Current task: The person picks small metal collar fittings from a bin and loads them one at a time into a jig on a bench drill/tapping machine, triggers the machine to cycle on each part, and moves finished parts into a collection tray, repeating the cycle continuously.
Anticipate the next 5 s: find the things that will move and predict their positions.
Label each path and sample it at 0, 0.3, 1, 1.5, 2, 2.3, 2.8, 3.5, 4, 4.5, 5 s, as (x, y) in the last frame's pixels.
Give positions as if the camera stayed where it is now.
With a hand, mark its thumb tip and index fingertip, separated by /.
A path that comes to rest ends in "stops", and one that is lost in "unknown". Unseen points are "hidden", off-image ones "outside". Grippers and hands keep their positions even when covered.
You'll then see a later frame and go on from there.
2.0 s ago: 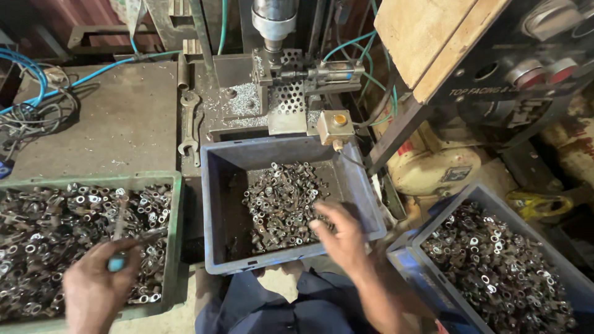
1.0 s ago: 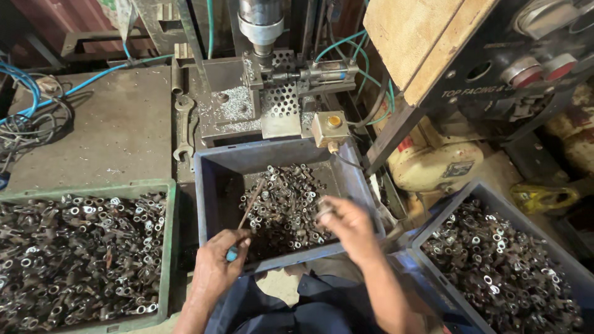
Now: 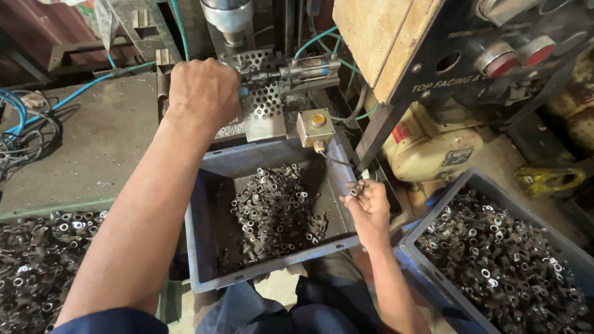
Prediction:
thin file with blue handle: (241, 92) (220, 89) (225, 189) (228, 183) (223, 182) (168, 212) (143, 237) (149, 280) (199, 216) (246, 211) (222, 211)
small metal collar fitting: (355, 189) (352, 187) (264, 111) (254, 86) (245, 77) stops
small metal collar fitting: hidden hidden hidden hidden hidden hidden hidden hidden (227, 256) (297, 206) (356, 182)
left hand: (222, 86)/(218, 91) (228, 104)/(220, 93) (223, 197)/(222, 187) (222, 198)/(222, 187) (221, 195)/(221, 183) (182, 203)/(176, 194) (143, 267)/(150, 253) (148, 281)/(150, 271) (213, 243)/(209, 234) (245, 247)/(246, 228) (230, 233)/(223, 218)
right hand: (349, 197)/(359, 183) (353, 193)/(360, 181) (281, 113)/(279, 109) (266, 80)/(266, 77) (311, 129)/(322, 114) (323, 160)/(335, 133) (341, 202)/(348, 186) (345, 205)/(351, 190) (257, 237)/(238, 241) (309, 206)/(304, 195) (361, 193)/(368, 179)

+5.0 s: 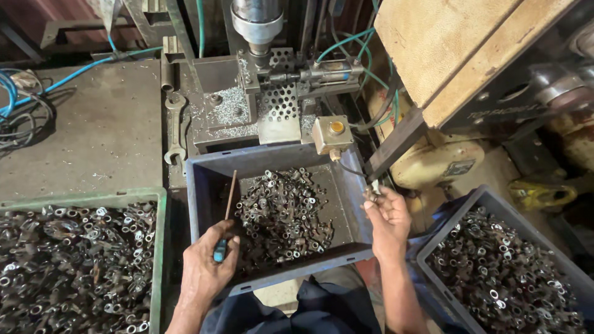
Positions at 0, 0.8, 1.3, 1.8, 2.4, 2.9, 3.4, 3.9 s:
thin file with blue handle: (227, 215) (199, 165) (259, 89) (204, 107) (229, 186) (231, 183) (163, 206) (137, 226)
small metal collar fitting: (371, 196) (372, 201) (366, 199) (364, 196) (276, 94) (264, 76) stops
left hand: (235, 239)/(228, 223) (217, 163)/(214, 153) (239, 86)/(235, 90) (225, 132)/(227, 122) (229, 193)/(228, 183) (230, 191)/(227, 181) (179, 197)/(171, 189) (138, 252)/(149, 243)
right hand: (369, 204)/(378, 190) (371, 202)/(373, 195) (360, 207)/(360, 199) (361, 199)/(361, 192) (288, 94)/(287, 92) (285, 122)/(291, 98) (337, 185)/(350, 159) (342, 216)/(349, 201)

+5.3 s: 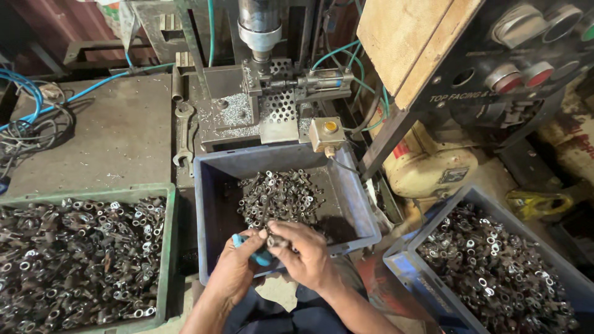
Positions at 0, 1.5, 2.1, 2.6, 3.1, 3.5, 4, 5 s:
thin file with blue handle: (247, 248) (217, 136) (262, 96) (259, 85) (232, 192) (237, 181) (237, 177) (146, 209)
small metal collar fitting: (276, 239) (357, 190) (353, 190) (352, 189) (322, 160) (276, 99) (265, 82) (265, 82)
left hand: (260, 234)/(262, 240) (227, 141)/(225, 133) (244, 94)/(240, 96) (249, 97)/(244, 90) (234, 193)/(235, 183) (235, 193)/(238, 185) (234, 191)/(237, 182) (151, 242)/(156, 227)
right hand: (273, 246)/(274, 226) (355, 200)/(357, 190) (356, 203)/(357, 197) (356, 201)/(356, 196) (334, 167)/(331, 162) (286, 99)/(287, 99) (274, 114)/(282, 94) (347, 206)/(357, 192)

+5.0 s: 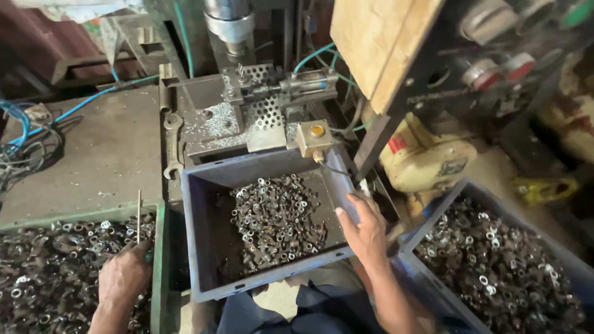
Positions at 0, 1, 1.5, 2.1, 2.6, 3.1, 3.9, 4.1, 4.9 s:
thin file with blue handle: (139, 225) (93, 243) (237, 222) (254, 226) (230, 224) (231, 206) (243, 104) (229, 91) (226, 190)
small metal collar fitting: hidden (131, 250) (263, 252) (280, 263) (352, 196) (357, 186) (356, 194) (356, 193) (261, 106)
left hand: (146, 259)/(151, 243) (129, 250)/(127, 248) (256, 256)/(258, 249) (265, 263)/(270, 251) (241, 253)/(242, 240) (228, 227)/(225, 204) (224, 103)/(220, 108) (231, 103)/(229, 95) (224, 207)/(226, 196)
right hand: (341, 210)/(350, 195) (343, 209)/(350, 196) (276, 254)/(270, 243) (296, 256)/(286, 253) (361, 197)/(360, 189) (362, 193)/(365, 182) (364, 197)/(363, 193) (364, 197)/(362, 192) (273, 109)/(273, 107)

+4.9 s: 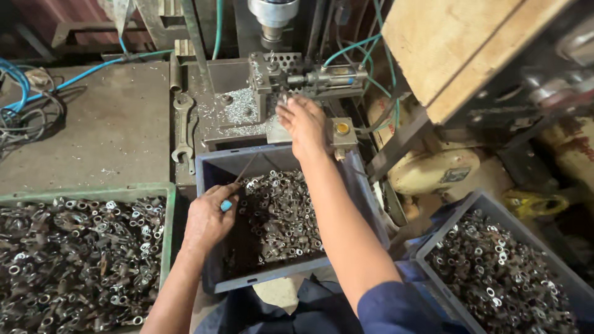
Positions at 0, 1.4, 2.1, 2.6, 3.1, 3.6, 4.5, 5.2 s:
thin file with blue handle: (239, 181) (230, 172) (142, 214) (144, 217) (150, 223) (240, 211) (231, 210) (230, 110)
small metal collar fitting: (284, 97) (273, 79) stops
small metal collar fitting: hidden hidden hidden hidden (205, 229) (315, 216) (367, 193) (372, 193)
left hand: (235, 198)/(237, 187) (230, 190)/(230, 180) (153, 244)/(151, 231) (143, 248)/(152, 237) (195, 249)/(191, 241) (256, 234)/(254, 226) (232, 235)/(227, 207) (237, 117)/(240, 105)
right hand: (292, 101)/(291, 99) (334, 151)/(346, 125) (349, 212)/(357, 197) (349, 212)/(356, 199) (297, 230)/(294, 214) (323, 210)/(316, 202) (362, 201)/(368, 189) (376, 202)/(377, 198)

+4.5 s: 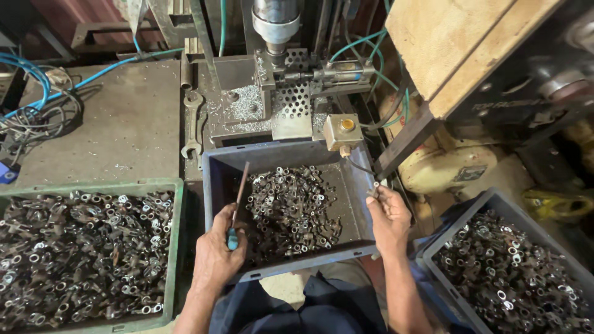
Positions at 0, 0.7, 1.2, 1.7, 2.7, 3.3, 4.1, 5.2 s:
thin file with blue handle: (238, 206) (236, 107) (276, 88) (225, 92) (250, 178) (249, 176) (237, 168) (151, 190)
small metal collar fitting: (375, 191) (380, 191) (376, 195) (376, 192) (304, 96) (289, 85) (280, 74) hidden
left hand: (239, 230)/(234, 204) (243, 114)/(246, 102) (256, 82)/(252, 87) (245, 104)/(248, 96) (246, 191)/(249, 181) (245, 190)/(247, 180) (237, 185)/(234, 175) (156, 220)/(162, 209)
right hand: (370, 200)/(377, 188) (385, 201)/(386, 196) (381, 203)/(381, 196) (380, 198)/(379, 191) (308, 98)/(305, 93) (295, 83)/(295, 82) (337, 133)/(347, 120) (363, 208)/(372, 195)

